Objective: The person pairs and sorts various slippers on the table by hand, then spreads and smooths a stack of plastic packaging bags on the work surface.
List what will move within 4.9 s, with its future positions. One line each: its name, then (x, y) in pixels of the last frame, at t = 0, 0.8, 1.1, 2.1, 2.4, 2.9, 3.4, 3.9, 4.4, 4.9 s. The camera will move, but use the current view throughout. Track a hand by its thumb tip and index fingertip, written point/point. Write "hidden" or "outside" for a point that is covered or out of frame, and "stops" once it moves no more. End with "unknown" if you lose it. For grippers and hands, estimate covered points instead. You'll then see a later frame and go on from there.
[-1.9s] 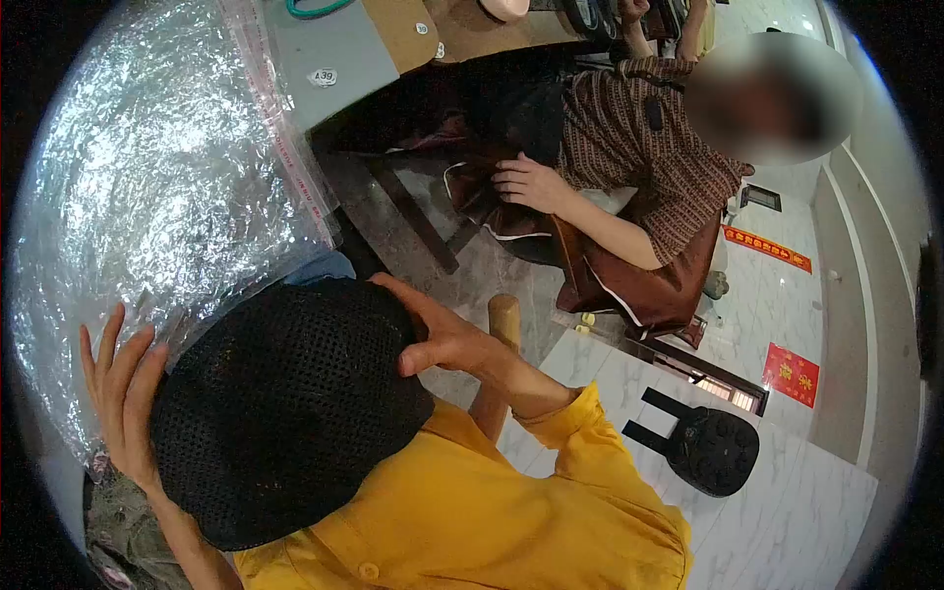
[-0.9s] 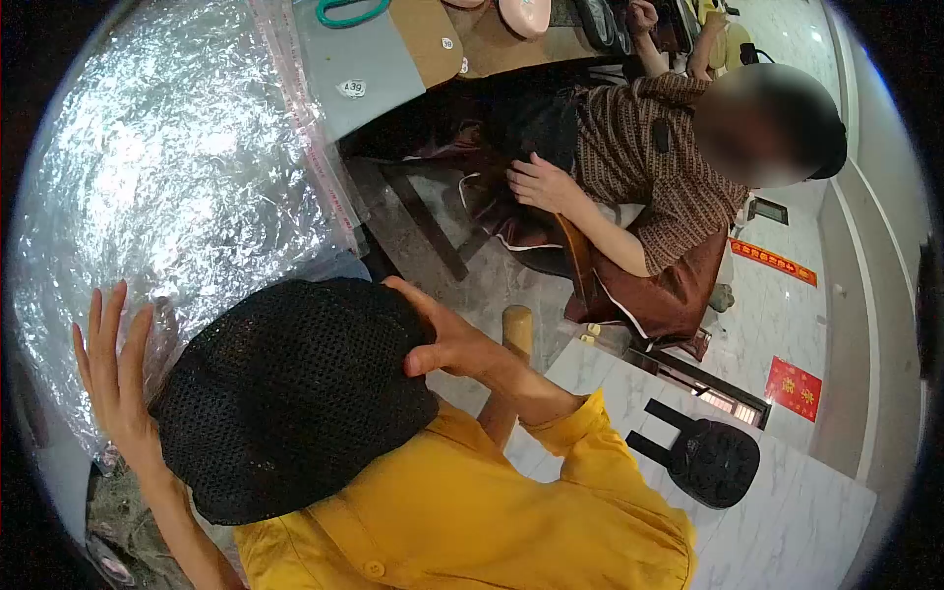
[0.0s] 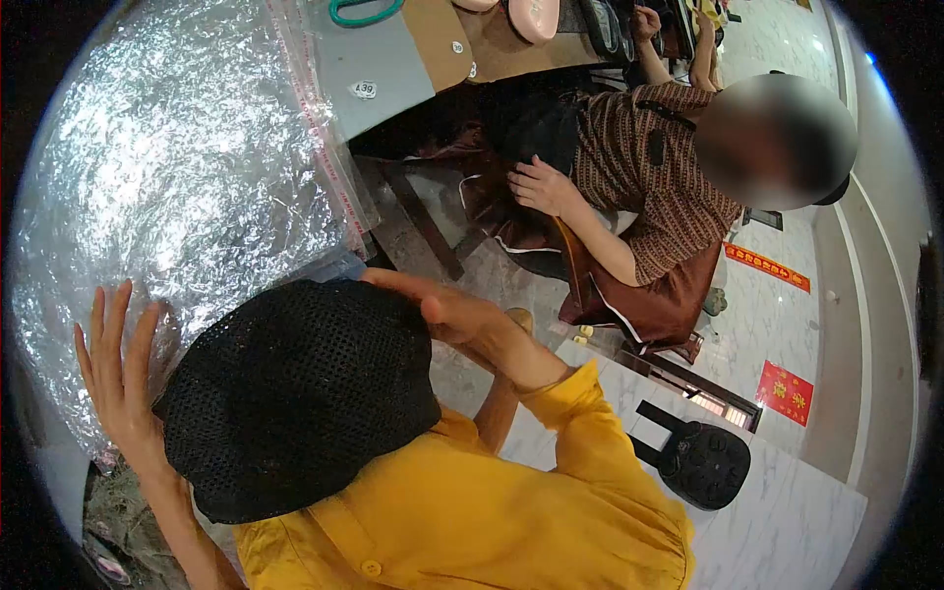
left hand: (165, 348)/(150, 299) (140, 332)/(117, 274) (137, 322)/(119, 266) (149, 322)/(125, 279) (153, 330)/(124, 285) (158, 341)/(121, 302) (162, 339)/(125, 294) (157, 336)/(127, 289) (152, 329)/(125, 283) (153, 330)/(124, 280)
right hand: (435, 306)/(346, 286) (423, 347)/(324, 304) (425, 346)/(324, 306) (427, 340)/(340, 292) (439, 305)/(387, 263) (411, 253)/(403, 257) (416, 261)/(402, 267) (404, 274)/(388, 286) (405, 270)/(388, 284) (400, 264)/(388, 275)

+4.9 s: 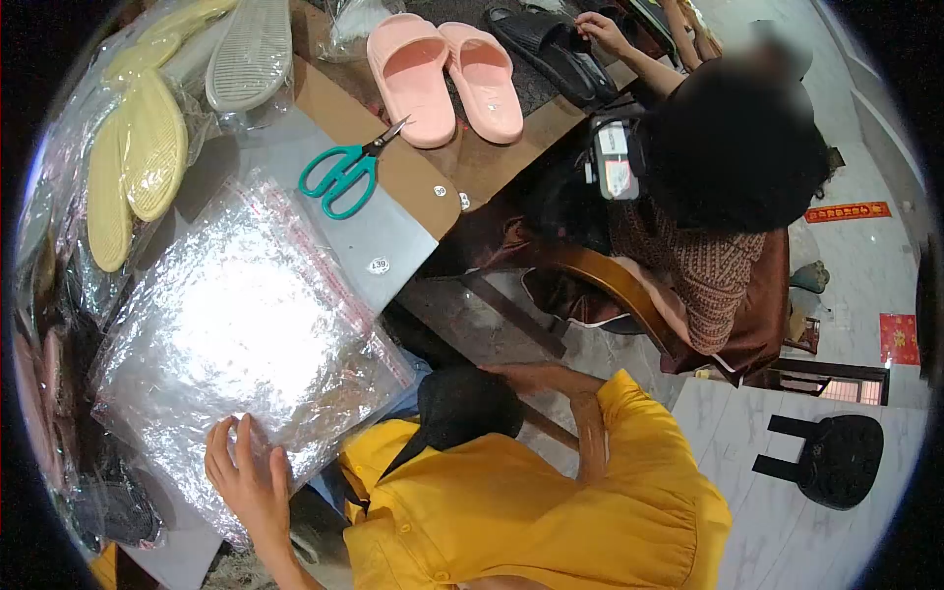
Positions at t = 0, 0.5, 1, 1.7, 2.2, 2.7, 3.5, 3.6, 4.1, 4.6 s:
pair of yellow slippers: (136, 165) (136, 165) (136, 165) (136, 165) (136, 165) (136, 165) (136, 165) (132, 164) hidden (158, 499)
clear plastic slipper bag: (142, 180) (142, 180) (142, 180) (142, 180) (142, 180) (142, 180) (142, 180) (138, 178) hidden (152, 500)
left hand: (270, 454)/(241, 423) (270, 451)/(243, 423) (270, 451)/(242, 424) (267, 455)/(235, 422) (276, 454)/(240, 423) (253, 445)/(210, 408) (205, 426)/(188, 406) (210, 427)/(186, 402) (207, 422)/(160, 392) (110, 433)/(129, 393)
right hand: (480, 369)/(477, 378) outside outside (352, 376)/(378, 298) (375, 374)/(373, 369) (370, 329)/(366, 287) (159, 179)/(165, 182) (155, 173)/(161, 178) unknown

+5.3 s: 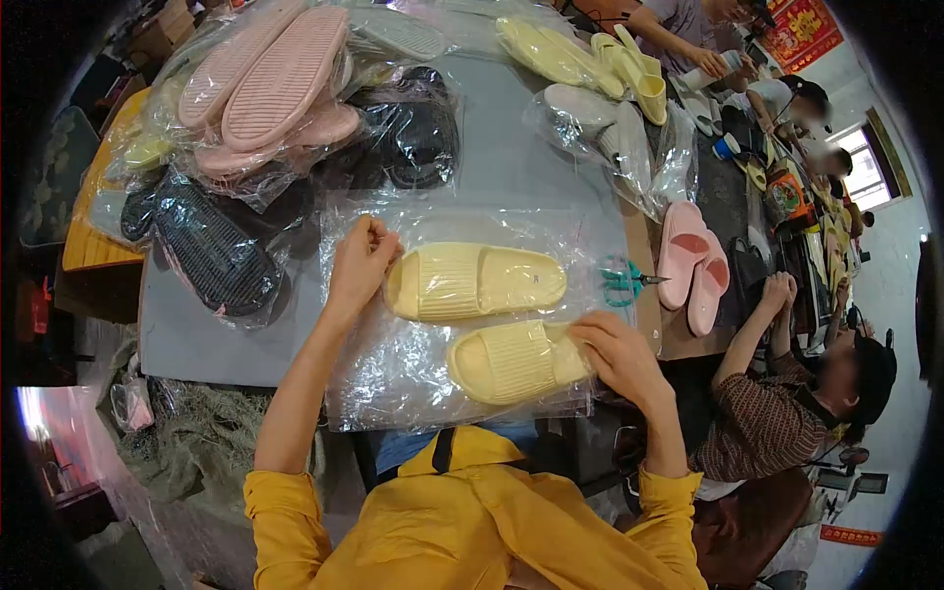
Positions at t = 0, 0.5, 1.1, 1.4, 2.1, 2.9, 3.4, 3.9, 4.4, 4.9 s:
pair of yellow slippers: (499, 319) (496, 323) (496, 323) (467, 326) (451, 310) (717, 256) (708, 253) stops
clear plastic slipper bag: (494, 310) (485, 305) (491, 308) (481, 308) (461, 306) (469, 320) stops
left hand: (393, 238)/(385, 235) (377, 238)/(366, 218) (376, 238)/(368, 213) (376, 237)/(368, 213) (370, 259)/(369, 225) (395, 284)/(386, 233) (400, 287)/(392, 235) (399, 279)/(401, 236) stops
right hand: (589, 348)/(583, 329) (593, 287)/(591, 282) (554, 316)/(539, 259) (503, 340)/(478, 311) (457, 321)/(443, 299) (730, 253)/(731, 240) (627, 289)/(632, 269) (629, 316)/(623, 299) (632, 422)/(628, 416) (564, 453)/(547, 459)

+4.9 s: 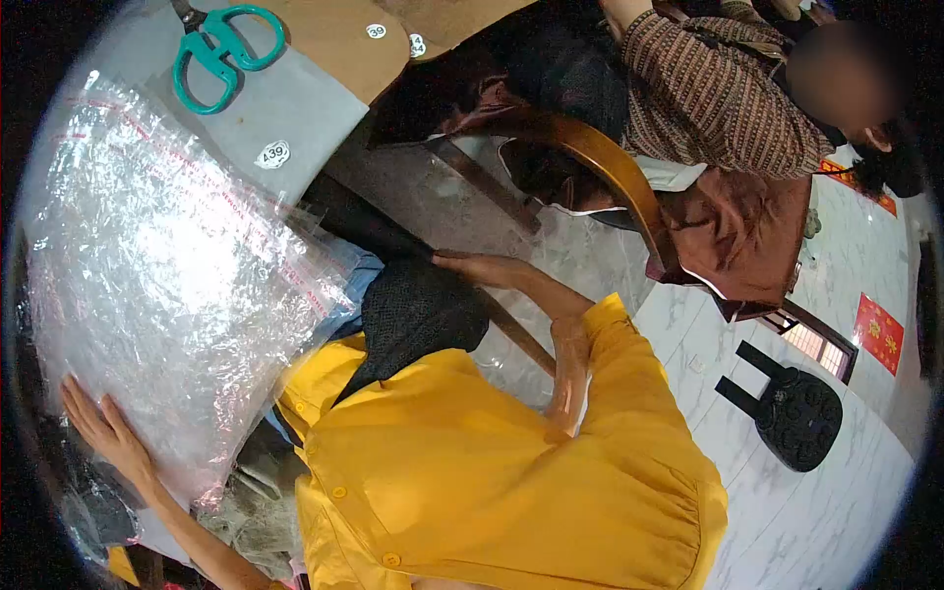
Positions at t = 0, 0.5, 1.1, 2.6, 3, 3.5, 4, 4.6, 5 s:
right hand: (432, 258)/(429, 264) (434, 266)/(422, 266) (432, 272)/(424, 265) (375, 289)/(368, 283) (375, 287)/(370, 285) (373, 289)/(366, 286) (389, 228)/(383, 229) (241, 455)/(187, 438) (185, 442)/(158, 422)

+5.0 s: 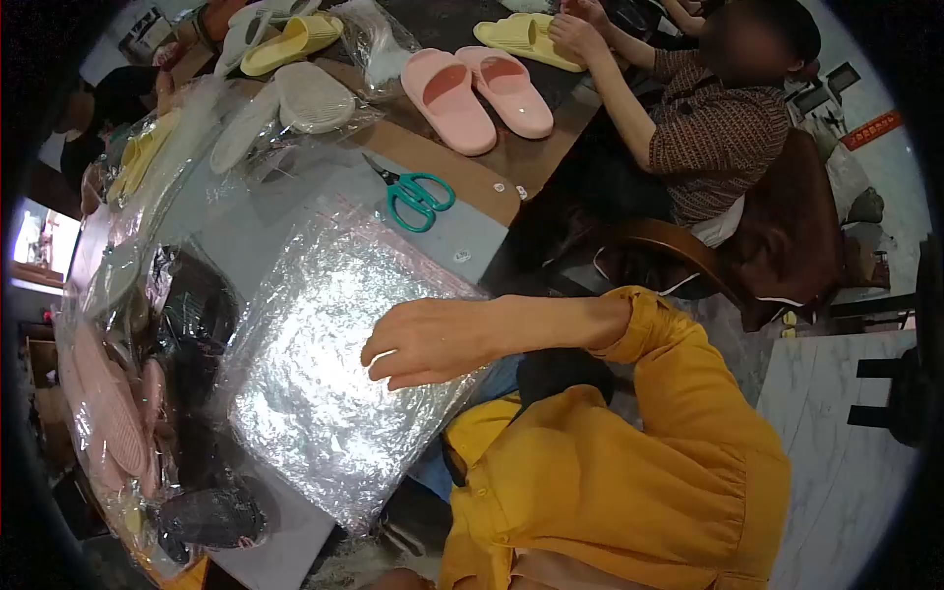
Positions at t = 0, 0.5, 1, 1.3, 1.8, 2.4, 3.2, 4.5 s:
pair of pink slippers: (100, 406) (100, 406) (100, 406) (100, 406) (100, 406) (100, 406) (74, 357) (402, 359)
clear plastic slipper bag: (351, 361) (351, 361) (351, 361) (351, 361) (351, 361) (341, 382) (320, 395) hidden
clear plastic slipper bag: (102, 412) (102, 412) (102, 412) (102, 412) (102, 412) (102, 412) (70, 371) (338, 382)
left hand: (392, 546)/(386, 501) (395, 551)/(397, 510) (310, 461)/(298, 428) (268, 383)/(253, 356) (243, 366)/(230, 342) (257, 401)/(246, 391) (261, 398)/(246, 383) (248, 423)/(237, 406)
right hand: (401, 389)/(383, 375) (499, 310)/(494, 325) (554, 357)/(568, 363) (557, 330)/(560, 337) (286, 326)/(249, 321) (285, 315)/(246, 312) unknown

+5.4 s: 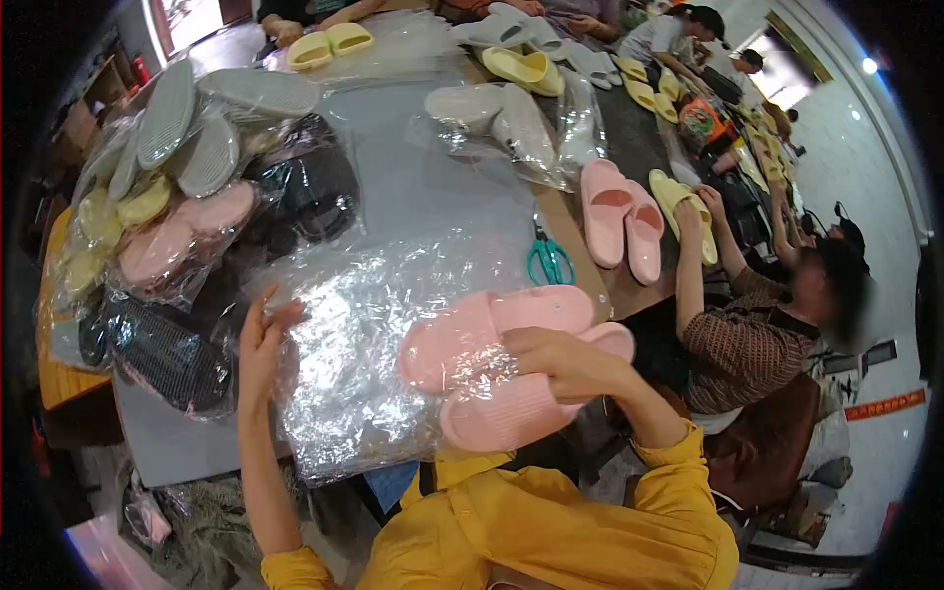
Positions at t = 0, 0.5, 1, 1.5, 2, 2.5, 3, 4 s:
pair of pink slippers: (509, 366) (612, 226) (604, 232) stops
clear plastic slipper bag: (413, 342) (402, 337) (400, 342) (397, 343) (388, 352) (391, 355) (399, 354) (399, 354)
left hand: (281, 319)/(277, 286) (284, 322)/(279, 286) (264, 296)/(287, 303) (264, 316)/(268, 307) (281, 351)/(255, 316) (297, 457)/(275, 412) (324, 341)/(311, 306) (325, 339)/(319, 303)
right hand: (541, 375)/(490, 375) (631, 224)/(630, 206) (509, 275)/(493, 262) (488, 246)/(490, 244) (351, 323)/(318, 306) (344, 332)/(318, 307) (361, 332)/(336, 294) (525, 434)/(517, 429)

